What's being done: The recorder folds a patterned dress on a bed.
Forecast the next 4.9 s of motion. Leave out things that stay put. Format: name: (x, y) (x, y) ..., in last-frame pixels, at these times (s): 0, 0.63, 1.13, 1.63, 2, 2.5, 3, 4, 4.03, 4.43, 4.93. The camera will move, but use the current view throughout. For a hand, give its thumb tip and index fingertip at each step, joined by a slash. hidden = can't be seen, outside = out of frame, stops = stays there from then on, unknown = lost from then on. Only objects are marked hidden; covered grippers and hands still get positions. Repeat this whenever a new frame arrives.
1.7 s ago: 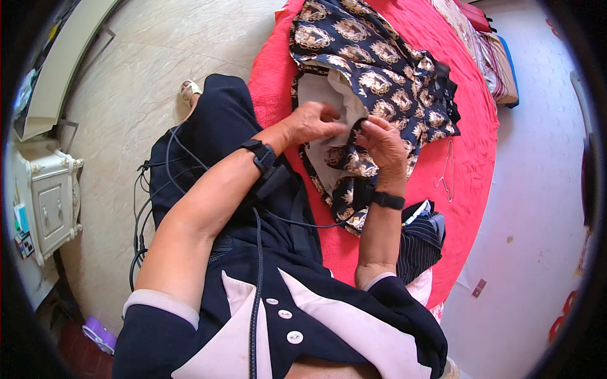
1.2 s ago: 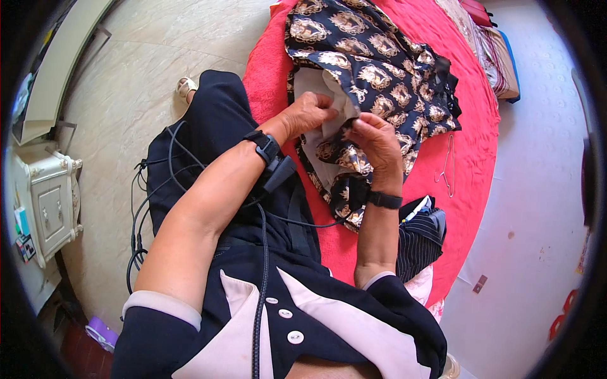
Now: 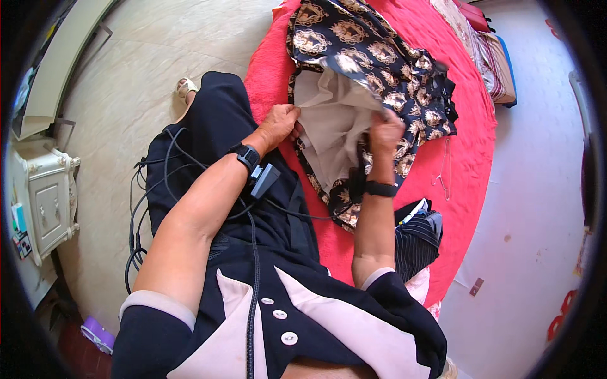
black dress with gold pattern: (375, 81) (378, 80) (387, 100) (382, 103) (373, 102) (362, 105) (387, 118) (372, 124) (371, 123) (371, 103) (365, 94)
left hand: (301, 109)/(304, 118) (296, 94)/(297, 106) (312, 67)/(329, 68) outside/(312, 0) (296, 19)/(313, 34) (271, 19)/(271, 15) (304, 151)/(336, 141) (286, 89)/(276, 87) (287, 90)/(278, 89) (283, 108)/(286, 102) (288, 111)/(296, 99)
right hand: (375, 113)/(376, 110) (421, 112)/(411, 108) (372, 124)/(379, 122) (306, 119)/(315, 97) (384, 172)/(401, 173) (380, 195)/(382, 197) (325, 172)/(342, 154) (302, 176)/(302, 168) (301, 176)/(301, 169) (296, 164)/(296, 158) (369, 183)/(393, 184)

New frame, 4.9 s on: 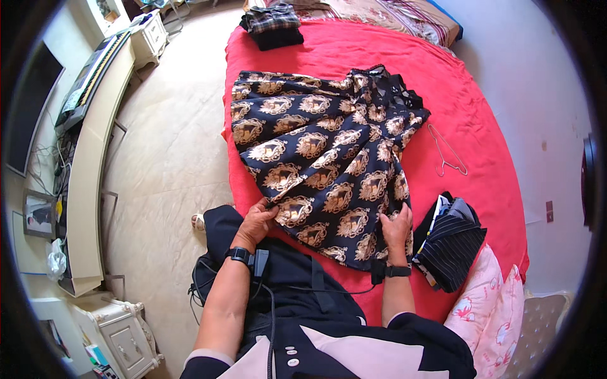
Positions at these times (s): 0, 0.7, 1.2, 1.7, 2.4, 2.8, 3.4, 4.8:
left hand: (277, 207)/(279, 194) (276, 206)/(278, 194) (283, 213)/(284, 202) (283, 208)/(284, 200) (267, 177)/(269, 171) (274, 189)/(277, 187) (283, 209)/(283, 210) (294, 221)/(292, 217)
right hand: (382, 215)/(403, 202) (385, 222)/(387, 221) (430, 207)/(418, 198) (383, 219)/(377, 215) (391, 221)/(390, 215) (419, 209)/(409, 203) (424, 207)/(414, 202) (342, 191)/(325, 167)

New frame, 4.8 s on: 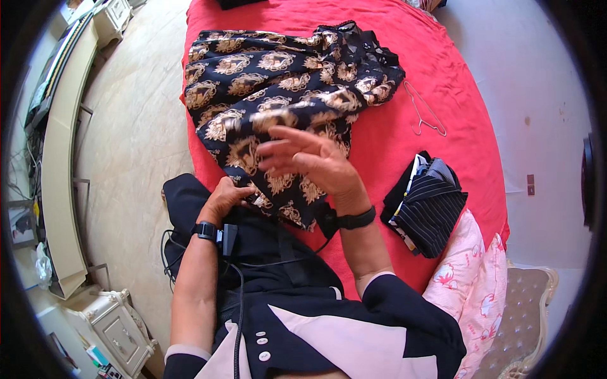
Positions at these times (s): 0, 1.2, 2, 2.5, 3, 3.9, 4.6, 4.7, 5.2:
black dress with gold pattern: (289, 102) (295, 106) (299, 118) (292, 119) (293, 112) (294, 100) (299, 87) (297, 87) (300, 82)
left hand: (255, 189)/(254, 183) (251, 187)/(252, 184) (249, 177)/(255, 163) (248, 181)/(257, 166) (243, 178)/(248, 171) (237, 182)/(243, 172) (323, 202)/(304, 136) (315, 175)/(304, 138) (206, 151)/(215, 129)
right hand: (299, 154)/(280, 127) (377, 160)/(376, 155) (363, 167)/(350, 167) (356, 168)/(351, 168) (334, 181)/(330, 171) (408, 125)/(396, 121) (339, 145)/(343, 126) (318, 151)/(313, 139) (355, 137)/(362, 136)

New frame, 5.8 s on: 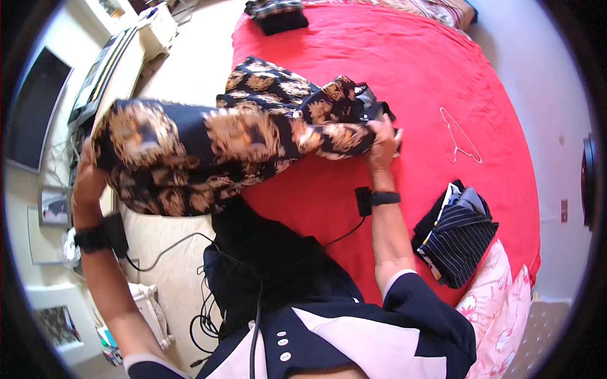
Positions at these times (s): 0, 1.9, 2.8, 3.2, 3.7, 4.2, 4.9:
black dress with gold pattern: (261, 133) (334, 136) (330, 152) (320, 155) (306, 189) (303, 184) (316, 175)
left hand: (106, 152)/(106, 135) (205, 49)/(204, 31) (185, 153)/(184, 157) (186, 142)/(185, 142) (186, 170)/(182, 171) (171, 159)/(170, 159) (238, 163)/(241, 165)
right hand: (373, 128)/(369, 124) (438, 173)/(438, 174) (424, 186)/(440, 174) (343, 209)/(344, 197) (323, 271)/(321, 256) (280, 223)/(274, 217) (311, 226)/(315, 209)

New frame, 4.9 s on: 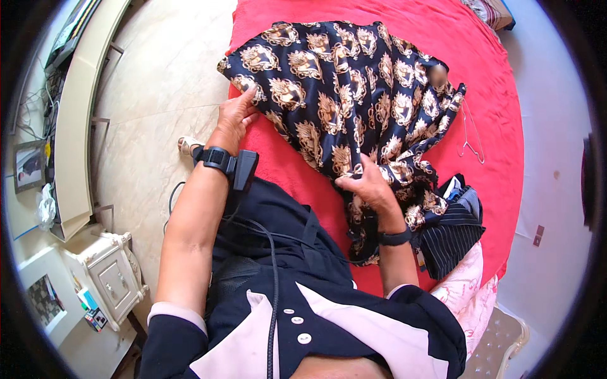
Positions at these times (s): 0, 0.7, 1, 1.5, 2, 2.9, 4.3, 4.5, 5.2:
black dress with gold pattern: (356, 123) (353, 130) (351, 132) (341, 125) (327, 122) (346, 137) (338, 141) (339, 141) (336, 134)
left hand: (256, 88)/(255, 92) (247, 103)/(250, 103) (242, 104)/(242, 105) (246, 114)/(240, 114) (250, 115)/(243, 113) (314, 165)/(312, 162) (328, 198)/(330, 196) stops
right hand: (341, 181)/(345, 162) (351, 186)/(350, 186) (438, 149)/(439, 145) (424, 99)/(424, 91) (357, 93)/(355, 78) (407, 179)/(416, 163) (357, 201)/(358, 198) (365, 180)/(374, 164) (376, 125)/(381, 108)

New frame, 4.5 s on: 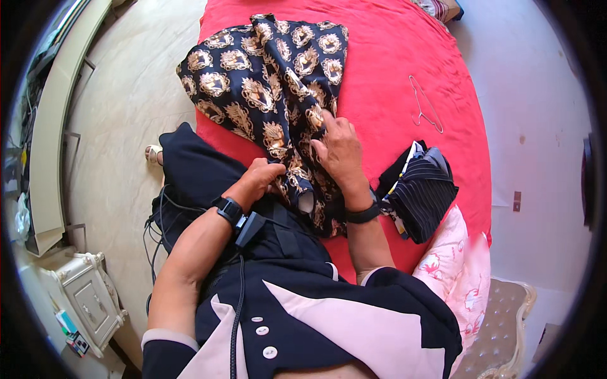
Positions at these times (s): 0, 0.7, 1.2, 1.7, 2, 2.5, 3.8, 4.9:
black dress with gold pattern: (287, 114) (284, 110) (271, 105) (275, 102) (276, 104) (277, 102) (290, 125) (296, 130)
left hand: (286, 170)/(288, 170) (287, 172)/(289, 174) (289, 173)/(292, 173) (291, 175)/(293, 176) (291, 175)/(295, 172) (291, 173)/(295, 171) (287, 168)/(288, 163) (266, 162)/(267, 142)
right hand: (316, 145)/(321, 128) (319, 95)/(322, 82) (268, 79)/(276, 57) (312, 51)/(314, 40) (303, 59)/(304, 54) (296, 83)/(304, 80) (358, 111)/(355, 105) (328, 207)/(327, 191)

